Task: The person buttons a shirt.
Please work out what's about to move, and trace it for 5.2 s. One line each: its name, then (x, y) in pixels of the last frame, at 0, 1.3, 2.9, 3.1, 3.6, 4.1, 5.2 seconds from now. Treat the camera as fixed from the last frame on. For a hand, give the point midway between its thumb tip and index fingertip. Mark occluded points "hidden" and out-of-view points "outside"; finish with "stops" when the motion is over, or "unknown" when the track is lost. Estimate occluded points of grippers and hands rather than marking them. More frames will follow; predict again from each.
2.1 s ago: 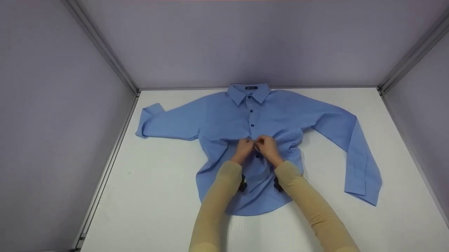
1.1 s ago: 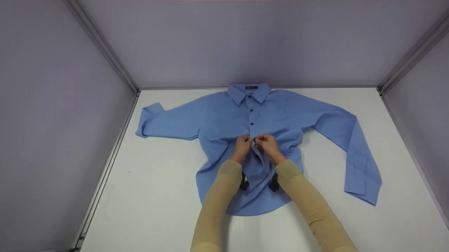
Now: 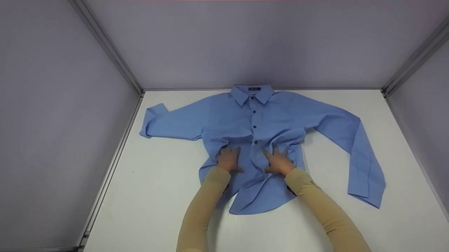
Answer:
light blue button-up shirt: (255, 144) (257, 149) stops
left hand: (241, 160) (207, 177) (207, 174) (207, 166) (203, 166) (208, 186) (262, 165)
right hand: (262, 160) (302, 167) (312, 181) (312, 181) (326, 169) (289, 162) (267, 168)

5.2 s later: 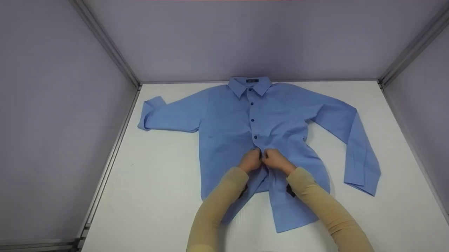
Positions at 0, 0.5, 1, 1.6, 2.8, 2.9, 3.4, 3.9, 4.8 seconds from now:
left hand: (260, 156) (256, 154) (255, 153) (255, 150) (250, 147) (251, 147) (253, 145) (252, 142) (229, 167)
right hand: (265, 159) (263, 155) (262, 149) (259, 148) (256, 147) (256, 147) (257, 149) (257, 145) (276, 158)

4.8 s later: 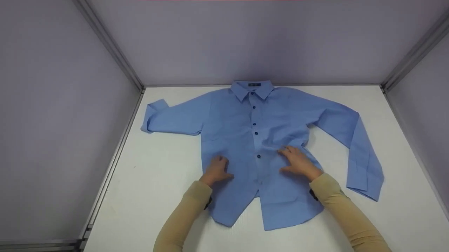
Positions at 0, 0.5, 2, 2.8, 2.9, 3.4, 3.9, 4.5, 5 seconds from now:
right hand: (278, 162) (273, 168) (258, 162) (257, 149) (258, 147) (257, 149) (257, 165) (263, 169) (262, 166)

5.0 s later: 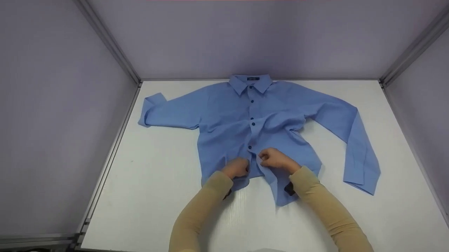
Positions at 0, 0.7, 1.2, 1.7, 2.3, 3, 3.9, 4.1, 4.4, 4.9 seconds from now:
left hand: (244, 171) (253, 159) (252, 156) (253, 152) (252, 152) (250, 152) stops
right hand: (260, 161) (256, 151) (255, 150) (256, 150) (255, 151) (254, 152) (255, 152) stops

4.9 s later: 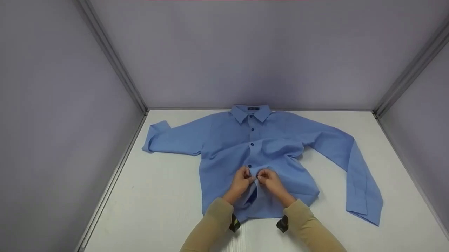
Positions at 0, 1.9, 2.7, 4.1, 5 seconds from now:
light blue button-up shirt: (251, 162) (251, 164) (254, 161) (255, 171) (251, 164)
left hand: (249, 177) (207, 214) (201, 177) (210, 204) (223, 189)
right hand: (257, 177) (310, 193) (314, 161) (298, 195) (269, 188)

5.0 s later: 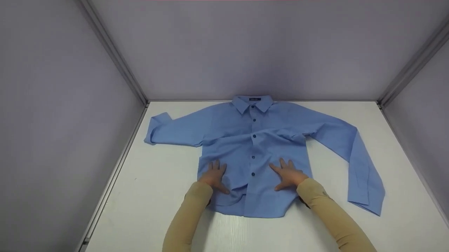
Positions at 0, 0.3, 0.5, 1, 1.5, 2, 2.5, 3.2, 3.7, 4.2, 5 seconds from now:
left hand: (226, 179) (226, 178) (233, 181) (234, 177) (237, 173) (234, 184) (250, 195) (233, 200) (204, 174) (198, 171) (201, 180)
right hand: (272, 177) (270, 176) (261, 178) (251, 190) (265, 173) (265, 170) (262, 170) (245, 189) (273, 181) (305, 169) unknown

